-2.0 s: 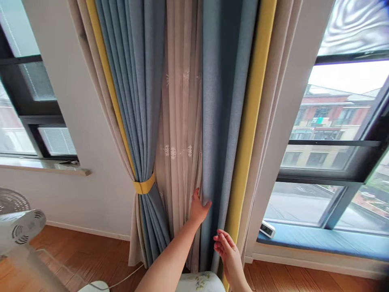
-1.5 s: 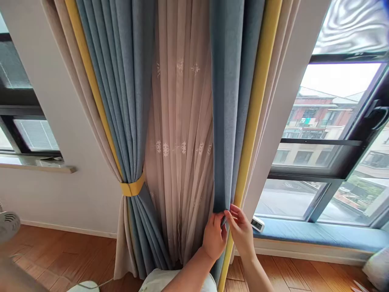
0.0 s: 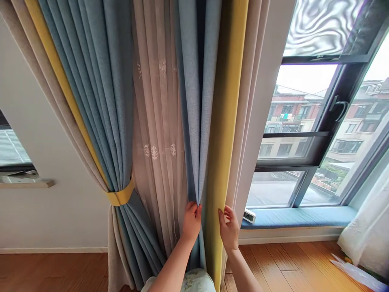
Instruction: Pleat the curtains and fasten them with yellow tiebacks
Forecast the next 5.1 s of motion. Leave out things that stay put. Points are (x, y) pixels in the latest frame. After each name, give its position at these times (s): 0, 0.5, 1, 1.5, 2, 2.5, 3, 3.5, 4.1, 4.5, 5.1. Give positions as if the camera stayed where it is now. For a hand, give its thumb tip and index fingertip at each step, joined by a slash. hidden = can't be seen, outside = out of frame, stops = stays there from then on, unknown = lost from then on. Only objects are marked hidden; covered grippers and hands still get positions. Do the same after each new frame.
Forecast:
blue, yellow and beige curtain: (214, 134) (215, 136) (219, 137) (216, 139) (218, 140) (220, 138) (217, 139) (217, 140) (216, 140) (209, 142) (210, 141)
left hand: (200, 205)/(204, 208) (203, 205)/(206, 206) (208, 204)/(210, 204) (203, 202)/(206, 203) (207, 206)/(208, 203) (210, 206)/(212, 204) (210, 206)/(212, 203) (212, 208)/(213, 207) (203, 203)/(206, 199) (207, 207)/(208, 204) (207, 212)/(207, 205)
right hand: (220, 211)/(223, 206) (217, 219)/(216, 211) (220, 210)/(220, 209) (217, 219)/(217, 217) (214, 219)/(213, 214) (226, 210)/(225, 207) (224, 217)/(226, 209) (215, 222)/(215, 207) (214, 214)/(212, 216) (207, 225)/(202, 214) outside

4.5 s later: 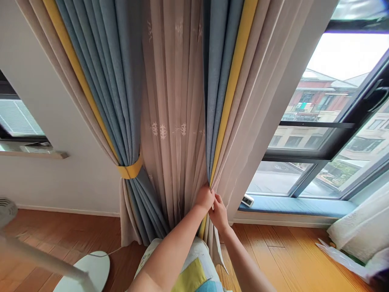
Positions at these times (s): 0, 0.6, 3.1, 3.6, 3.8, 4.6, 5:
blue, yellow and beige curtain: (225, 122) (226, 120) (267, 135) (267, 135) (267, 135) (254, 128) (251, 130)
yellow fabric tieback: (190, 277) (186, 288) (311, 232) (219, 249) (232, 249) (254, 223) (247, 228)
right hand: (210, 204)/(206, 194) (202, 291)/(190, 270) (293, 222)/(291, 226) (268, 238)/(261, 240) unknown

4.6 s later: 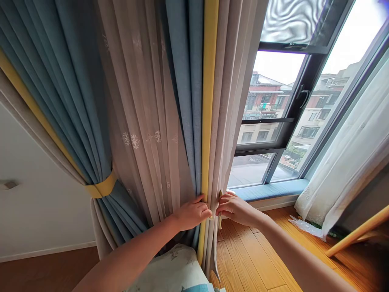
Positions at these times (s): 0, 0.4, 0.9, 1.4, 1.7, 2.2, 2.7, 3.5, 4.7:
blue, yellow and beige curtain: (208, 130) (207, 132) (208, 133) (207, 134) (201, 137) (201, 137) (201, 137) (201, 137) (193, 133)
yellow fabric tieback: (218, 213) (211, 218) (209, 215) (209, 213) (203, 209) (202, 209) (200, 208) (197, 207) (196, 201)
left hand: (205, 212)/(210, 217) (209, 206)/(209, 210) (212, 207)/(211, 210) (206, 209)/(208, 211) (208, 223)/(209, 219) (207, 214)/(207, 210) (205, 212)/(206, 218) (198, 214)/(202, 213) (197, 211)/(188, 197)
right hand: (221, 212)/(218, 216) (216, 216)/(217, 214) (214, 209)/(216, 210) (212, 208)/(214, 209) (212, 207)/(212, 208) (207, 206)/(208, 208) (205, 204)/(206, 207) (198, 200)/(199, 205) (207, 199)/(203, 198)

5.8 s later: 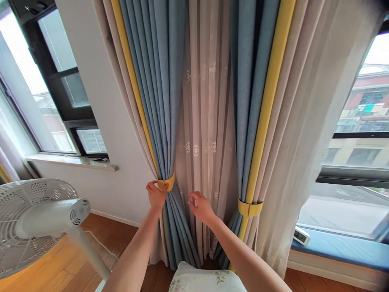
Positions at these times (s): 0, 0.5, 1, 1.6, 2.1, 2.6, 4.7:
blue, yellow and beige curtain: (155, 114) (156, 118) (163, 133) stops
yellow fabric tieback: (165, 184) (163, 187) (166, 197) (199, 203) (211, 246) outside hidden
yellow fabric tieback: (250, 208) (250, 208) (250, 208) (250, 208) (250, 208) (250, 208) outside
left hand: (166, 184)/(157, 181) (164, 191)/(164, 192) (152, 193)/(152, 195) (185, 216)/(177, 193) (195, 249)/(199, 256) outside/(195, 291) outside/(281, 265)
right hand: (191, 202)/(187, 197) (167, 189)/(163, 184) (172, 194)/(172, 195) (205, 198)/(203, 201) (256, 228)/(254, 226) (265, 274)/(264, 268) outside/(357, 281)

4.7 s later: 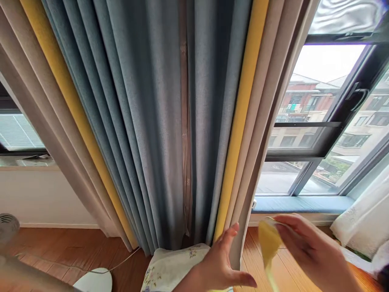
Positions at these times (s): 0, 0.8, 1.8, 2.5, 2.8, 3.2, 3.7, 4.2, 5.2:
blue, yellow and beige curtain: (122, 122) (122, 122) (122, 122) (117, 114) (116, 115) (112, 117) (109, 118) (114, 118) (117, 118)
yellow fabric tieback: (269, 242) (135, 285) stops
left hand: (257, 291)/(237, 228) (146, 261)/(149, 250) (170, 180)/(159, 175) (148, 186)/(137, 183) (159, 191)/(156, 188) (164, 198)/(164, 194) (164, 198)/(167, 196) (141, 187)/(138, 186) (136, 186)/(135, 185)
right hand: (279, 234)/(281, 225) (219, 242)/(216, 238) (171, 175)/(174, 171) (172, 184)/(172, 185) (168, 187)/(165, 188) (161, 188)/(160, 190) (162, 186)/(162, 189) (166, 187)/(165, 190) (165, 188)/(164, 192)

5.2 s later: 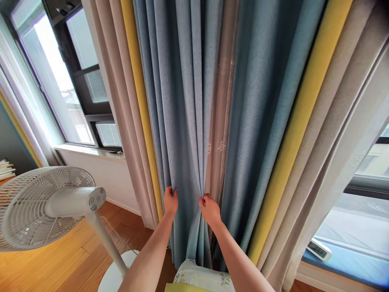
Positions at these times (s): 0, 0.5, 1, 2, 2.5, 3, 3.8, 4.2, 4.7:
left hand: (176, 189)/(176, 188) (198, 206)/(200, 206) unknown
right hand: (202, 198)/(200, 201) (197, 196)/(198, 200) (199, 197)/(200, 200) (194, 195)/(195, 198) (188, 193)/(192, 199) (192, 195)/(193, 199) (190, 196)/(193, 198) (190, 196)/(193, 198) (184, 195)/(189, 196)

